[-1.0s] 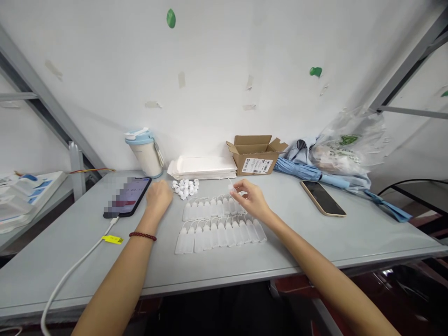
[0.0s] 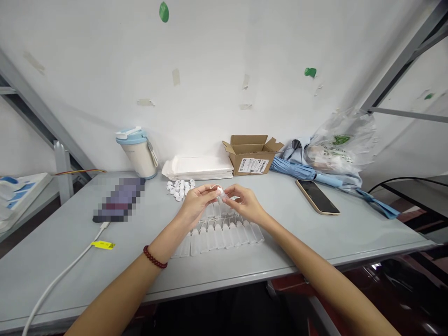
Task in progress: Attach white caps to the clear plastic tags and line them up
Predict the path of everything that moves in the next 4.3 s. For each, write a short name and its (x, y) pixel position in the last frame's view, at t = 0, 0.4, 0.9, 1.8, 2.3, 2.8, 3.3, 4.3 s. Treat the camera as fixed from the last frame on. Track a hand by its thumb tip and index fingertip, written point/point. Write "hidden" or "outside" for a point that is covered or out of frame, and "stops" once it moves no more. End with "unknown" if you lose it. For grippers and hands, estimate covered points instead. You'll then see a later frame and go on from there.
left hand: (221, 191)/(220, 190) (222, 193)/(220, 191) (225, 195)/(222, 195) (226, 194)/(223, 204) (228, 196)/(225, 198) (228, 197)/(226, 203) (221, 187)/(220, 196) (222, 188)/(223, 201)
right hand: (223, 200)/(223, 196) (224, 198)/(224, 195) (228, 192)/(228, 192) (228, 193)/(229, 189) (229, 190)/(231, 188) (230, 189)/(232, 185) (232, 187)/(230, 186) (233, 187)/(231, 189)

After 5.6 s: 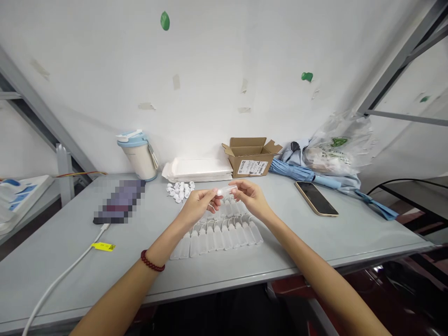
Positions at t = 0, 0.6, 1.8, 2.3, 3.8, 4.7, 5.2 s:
small clear plastic bottle: (227, 190) (227, 195) (239, 184) (239, 183) stops
small clear plastic bottle: hidden hidden (246, 204) (246, 204) (234, 189) (226, 195) (227, 195)
small white cap: (219, 192) (220, 196) (232, 184) (231, 181) stops
small white cap: hidden hidden hidden hidden (207, 192) (217, 193) (218, 193)
left hand: (220, 188)/(221, 203) (223, 197)/(222, 202) (191, 190)/(193, 191) (191, 191)/(195, 193) (208, 192)/(208, 189) (220, 195)/(218, 192) (221, 195)/(218, 192)
right hand: (231, 190)/(229, 186) (231, 192)/(231, 192) (242, 186)/(241, 182) (243, 188)/(244, 189) (237, 193)/(239, 192) (229, 194)/(229, 192) (231, 188)/(230, 193)

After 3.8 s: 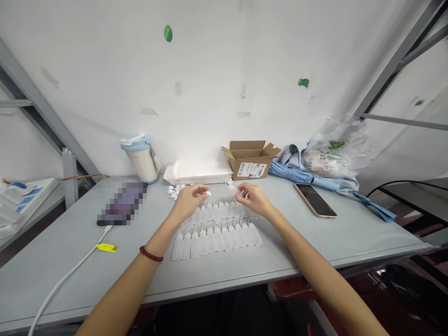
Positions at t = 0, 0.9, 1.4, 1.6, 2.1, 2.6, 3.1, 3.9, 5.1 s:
small clear plastic bottle: (234, 190) (226, 196) (227, 197) (227, 197) (226, 197) (225, 200) (227, 199) (226, 195) (239, 183)
small white cap: (208, 193) (218, 195) (219, 194) (219, 195) (219, 194) (217, 198) (219, 199) (218, 195) (231, 182)
left hand: (209, 194)/(209, 191) (221, 197)/(219, 194) (221, 196)/(218, 194) (220, 195)/(217, 194) (218, 193)/(217, 192) (221, 201)/(221, 197) (222, 196)/(219, 206) (223, 195)/(220, 200) (186, 182)/(189, 182)
right hand: (237, 195)/(239, 193) (229, 195)/(229, 194) (231, 190)/(230, 195) (230, 190)/(229, 196) (231, 190)/(230, 196) (228, 192)/(228, 197) (230, 190)/(230, 196) (228, 196)/(228, 198) (244, 180)/(244, 189)

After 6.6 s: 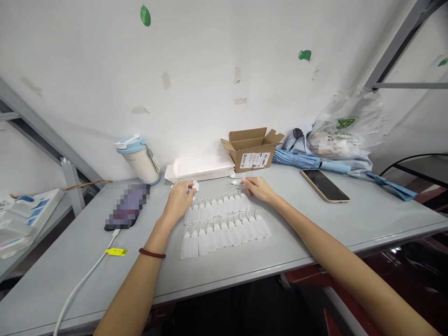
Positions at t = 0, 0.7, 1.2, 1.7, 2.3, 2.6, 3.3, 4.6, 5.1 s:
small clear plastic bottle: (245, 202) (245, 202) (246, 200) (247, 193) (228, 190) stops
small white cap: hidden (194, 185) (195, 184) (201, 185) (220, 190) stops
left hand: (194, 189)/(196, 188) (193, 186)/(195, 185) (197, 185)/(196, 185) (203, 184)/(201, 186) (223, 190)/(220, 191) (221, 187)/(219, 194) (223, 194)/(221, 197) (219, 186)/(216, 204) (222, 190)/(224, 196)
right hand: (243, 179)/(245, 191) (247, 176)/(249, 187) (245, 199)/(255, 203) (245, 191)/(251, 196) (231, 193)/(233, 188) stops

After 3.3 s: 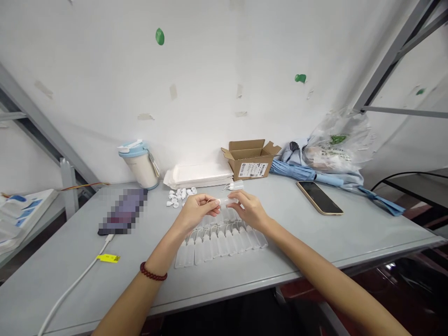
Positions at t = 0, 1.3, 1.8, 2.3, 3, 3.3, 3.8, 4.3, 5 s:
small clear plastic bottle: (226, 203) (225, 200) (226, 200) (226, 200) (227, 200) (229, 200) (229, 200) (238, 189) (240, 190)
small white cap: (219, 202) (217, 200) (219, 200) (219, 201) (220, 200) (221, 201) (221, 203) (230, 189) (233, 191)
left hand: (222, 201)/(220, 204) (219, 194)/(215, 211) (221, 197)/(222, 203) (222, 198)/(220, 208) (222, 198)/(219, 213) (222, 201)/(215, 217) (223, 204)/(222, 211) (187, 200)/(190, 201) (190, 201)/(192, 205)
right hand: (229, 203)/(228, 200) (228, 202)/(229, 198) (229, 201)/(229, 197) (229, 203)/(229, 199) (229, 201)/(230, 196) (229, 201)/(229, 200) (232, 196)/(234, 202) (243, 190)/(241, 187) (243, 193)/(241, 188)

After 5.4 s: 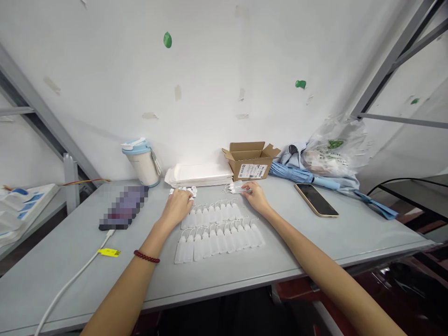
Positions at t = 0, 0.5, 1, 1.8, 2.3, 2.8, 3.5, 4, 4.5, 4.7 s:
small clear plastic bottle: (236, 210) (236, 210) (237, 209) (230, 196) (220, 201) (222, 203) (226, 201) (228, 205) stops
small white cap: hidden hidden (195, 193) (213, 199) (211, 195) (214, 201) (219, 200) (220, 204) stops
left hand: (191, 199)/(193, 199) (194, 194)/(196, 192) (196, 194)/(199, 191) (216, 201)/(212, 198) (214, 197)/(210, 195) (218, 203)/(215, 200) (221, 199)/(219, 202) (223, 205)/(221, 205) (224, 199)/(221, 212) (226, 204)/(224, 209)
right hand: (243, 193)/(241, 190) (244, 191)/(243, 190) (236, 208)/(244, 213) (231, 200)/(235, 199) (224, 205)/(222, 206) (227, 197)/(226, 201) (230, 193)/(230, 197) stops

